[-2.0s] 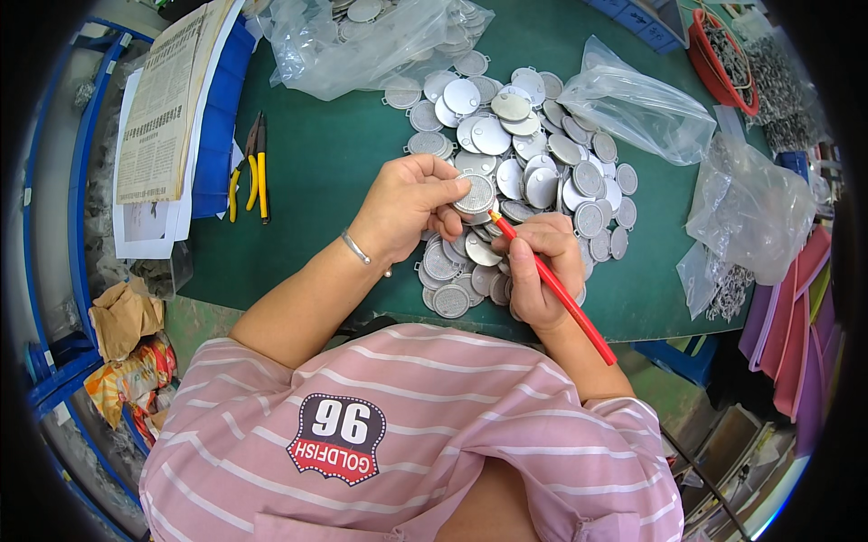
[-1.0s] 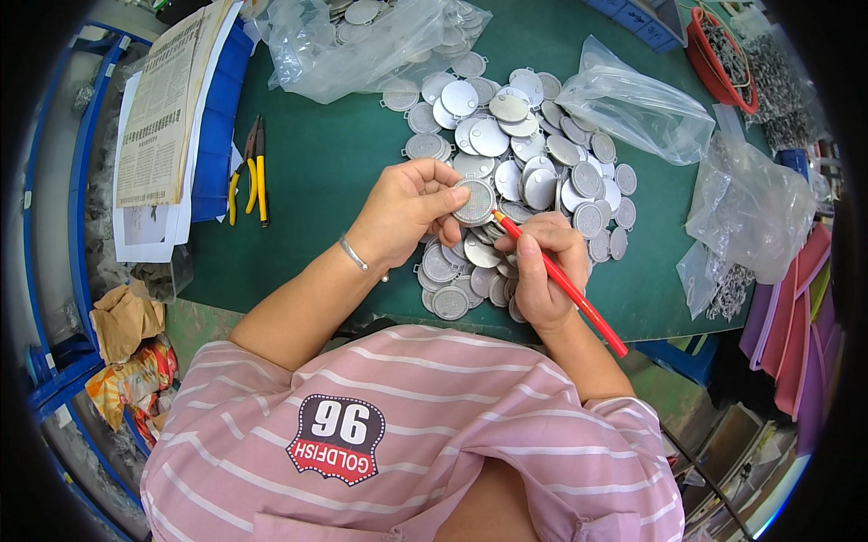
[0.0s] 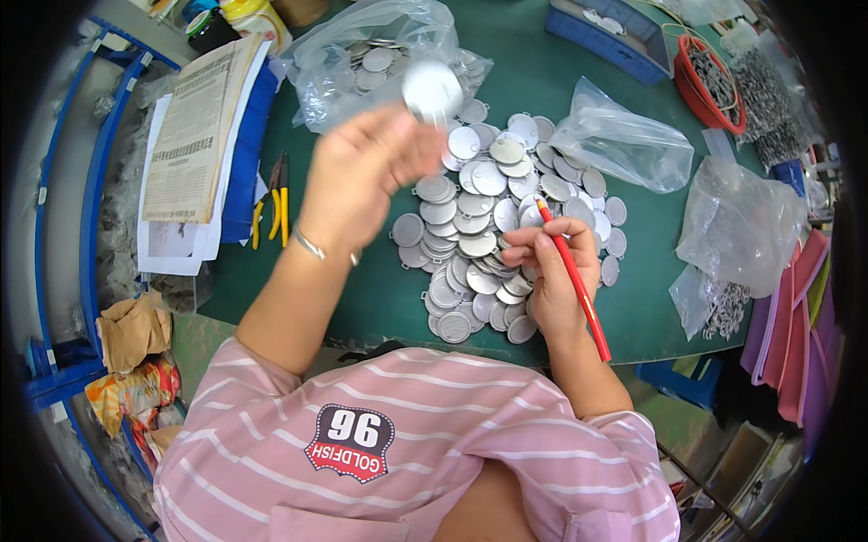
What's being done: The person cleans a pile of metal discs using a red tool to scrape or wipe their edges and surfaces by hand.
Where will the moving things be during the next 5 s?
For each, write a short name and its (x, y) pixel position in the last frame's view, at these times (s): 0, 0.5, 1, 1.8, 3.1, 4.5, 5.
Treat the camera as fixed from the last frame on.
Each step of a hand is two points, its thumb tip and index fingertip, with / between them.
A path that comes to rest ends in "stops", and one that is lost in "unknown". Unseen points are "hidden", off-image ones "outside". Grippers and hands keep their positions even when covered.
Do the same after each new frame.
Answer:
red pen-shaped scraper tool: (574, 278) (573, 281) (569, 272) (563, 302) (540, 306) (578, 280) (574, 280)
silver metal disc: hidden (432, 183) (495, 246) (476, 233) hidden (381, 150) (387, 140)
left hand: (404, 111)/(420, 113) (445, 197)/(433, 176) (492, 264)/(493, 220) (472, 221)/(467, 218) unknown
right hand: (545, 236)/(546, 225) (544, 238)/(544, 232) (525, 230)/(537, 218) (526, 266)/(535, 271) (500, 271)/(512, 272) (546, 234)/(548, 231) (540, 238)/(542, 234)

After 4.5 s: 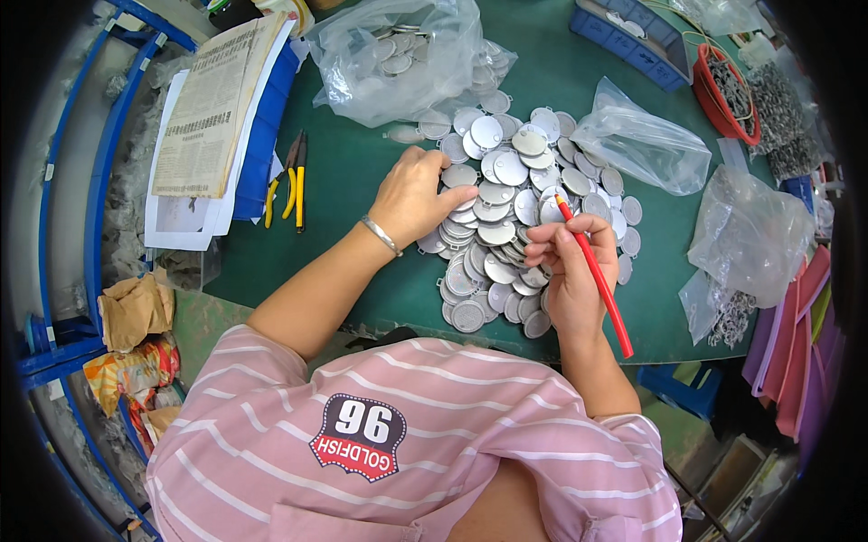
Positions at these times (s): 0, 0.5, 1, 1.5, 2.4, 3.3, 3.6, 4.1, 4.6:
red pen-shaped scraper tool: (595, 275) (591, 275) (594, 278) (592, 279) (582, 282) (577, 290) (589, 295) stops
silver metal disc: (430, 238) (430, 238) (430, 238) (425, 205) (427, 210) (504, 221) (502, 225) (504, 231) (503, 235)
left hand: (465, 190)/(445, 167) (429, 153)/(414, 131) (389, 86)/(394, 76) (431, 215)/(423, 183) (430, 218)/(422, 194) (500, 218)/(495, 211) (497, 220)/(496, 212) (500, 225)/(501, 215) (500, 231)/(503, 220)
right hand: (567, 228)/(568, 225) (560, 231)/(562, 228) (564, 235)/(567, 232) (563, 239)/(567, 234) (548, 241)/(552, 233) (562, 249)/(573, 227) (569, 253)/(572, 242) (561, 256)/(564, 260) (554, 256)/(556, 259)

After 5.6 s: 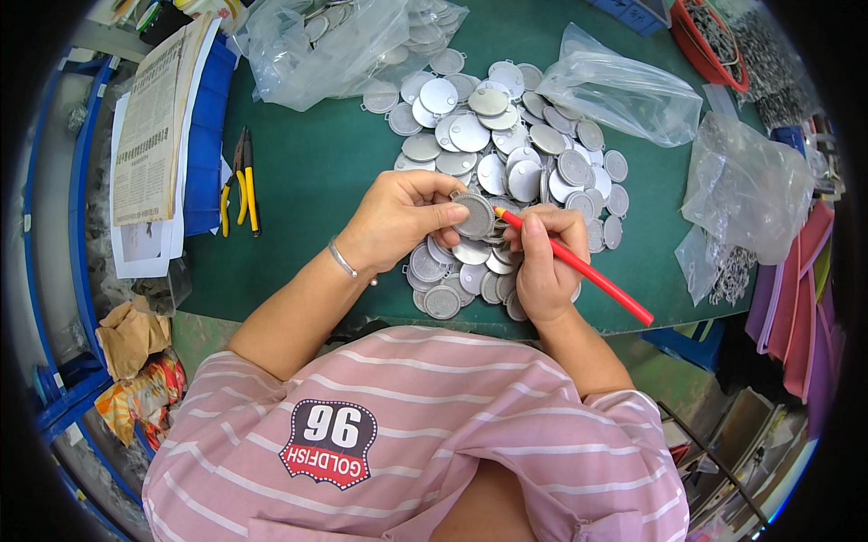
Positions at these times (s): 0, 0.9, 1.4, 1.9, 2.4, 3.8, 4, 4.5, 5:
red pen-shaped scraper tool: (572, 264) (563, 260) (583, 259) (578, 257) (548, 260) (537, 285) (533, 288) (547, 282) (533, 295)
silver metal disc: (471, 215) (490, 204) (371, 47) hidden hidden hidden hidden hidden hidden
left hand: (464, 210)/(470, 197) (459, 195)/(474, 193) (357, 80)/(353, 67) (425, 178)/(410, 150) (448, 191)/(450, 178) (459, 184)/(453, 187) stops
right hand: (532, 220)/(532, 222) (514, 216)/(538, 200) (541, 207)/(550, 196) (533, 206)/(542, 198) (502, 208)/(516, 197) (488, 244)/(500, 242) (485, 244)/(497, 243) (506, 237)/(514, 239) (486, 253)/(498, 252)

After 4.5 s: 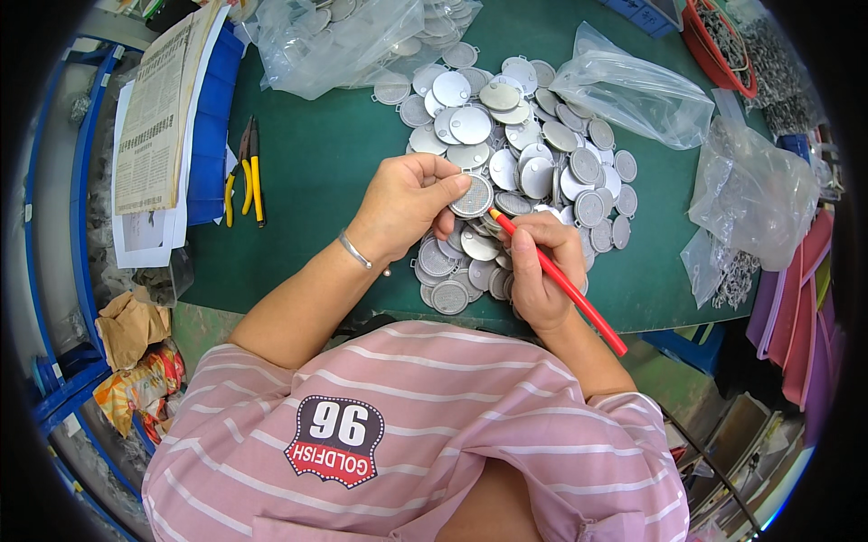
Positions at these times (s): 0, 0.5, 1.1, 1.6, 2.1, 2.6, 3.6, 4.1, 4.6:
red pen-shaped scraper tool: (556, 279) (542, 292) (536, 274) (560, 250) (575, 261) (574, 262) (577, 237) (553, 249) (559, 247)
silver metal disc: (471, 195) (471, 195) (471, 194) (463, 179) hidden hidden hidden hidden hidden
silver metal disc: hidden hidden hidden hidden hidden hidden (505, 185) (488, 192) (488, 193)
left hand: (469, 180)/(464, 183) (469, 179)/(464, 183) (463, 172)/(465, 181) (457, 170)/(460, 167) (455, 186)/(448, 151) (332, 33)/(322, 29) (471, 184)/(462, 148) (479, 185)/(478, 169) (477, 185)/(477, 171)
right hand: (516, 233)/(524, 235) (495, 248)/(508, 248) (492, 232)/(509, 216) (527, 194)/(534, 185) (540, 205)/(549, 194) (540, 210)/(549, 199) (523, 189)/(529, 180) (515, 199)/(519, 187) (527, 214)/(551, 182)

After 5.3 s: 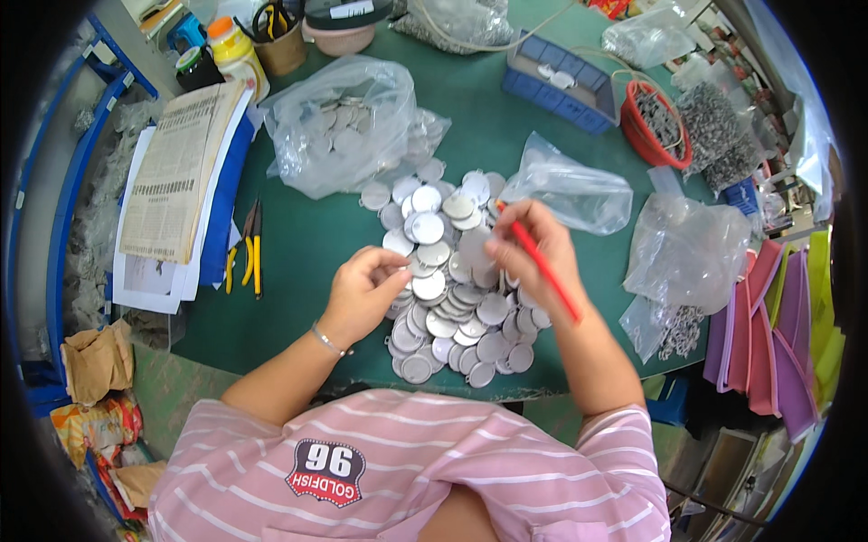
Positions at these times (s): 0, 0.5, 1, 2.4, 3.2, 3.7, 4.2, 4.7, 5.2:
red pen-shaped scraper tool: (540, 263) (620, 184) (527, 307) (505, 320) (515, 345) (508, 339) (509, 343) (503, 346) (494, 348)
silver metal disc: hidden hidden (416, 233) (443, 287) (433, 283) stops
left hand: (403, 274)/(403, 265) (374, 259)/(370, 243) (422, 239)/(416, 225) (439, 280)/(434, 280) (433, 278)/(427, 278) stops
right hand: (490, 240)/(502, 222) (586, 146)/(585, 139) (492, 276)/(495, 265) (471, 282)/(473, 272) (477, 312)/(485, 318) (472, 307)/(480, 310) (468, 309)/(479, 313) (461, 313)/(471, 317) (450, 316)/(464, 320)

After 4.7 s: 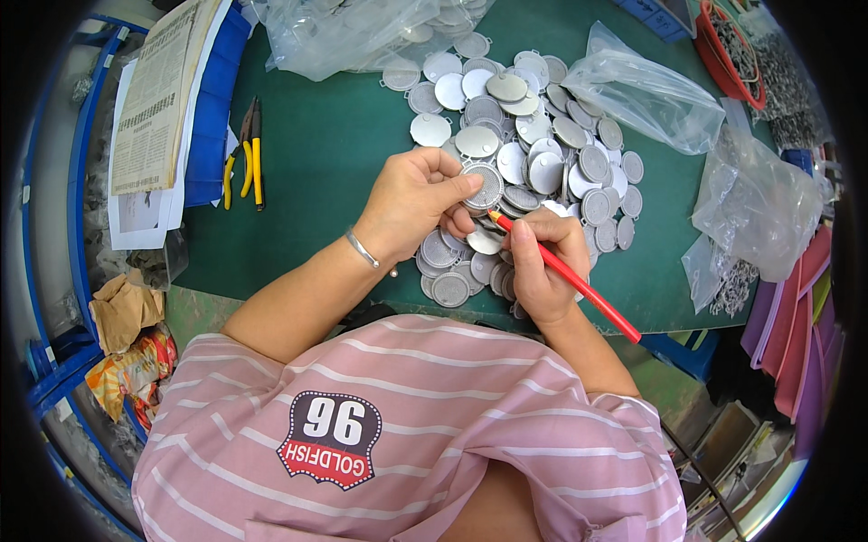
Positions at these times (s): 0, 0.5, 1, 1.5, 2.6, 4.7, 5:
red pen-shaped scraper tool: (564, 275) (554, 277) (530, 260) (608, 246) (601, 248) (570, 278) (568, 270)
silver metal disc: (480, 186) (481, 185) (478, 193) (516, 207) hidden hidden hidden
left hand: (482, 177)/(469, 181) (477, 172)/(469, 182) (474, 167)/(470, 185) (490, 187)/(492, 188) (429, 134)/(427, 119) (479, 187)/(478, 172) (478, 184)/(478, 169)
right hand: (514, 225)/(527, 232) (501, 228)/(519, 235) (498, 216)/(508, 210) (566, 189)/(566, 183) (564, 193)/(560, 187) (533, 227)/(539, 231) (534, 220)/(544, 211)

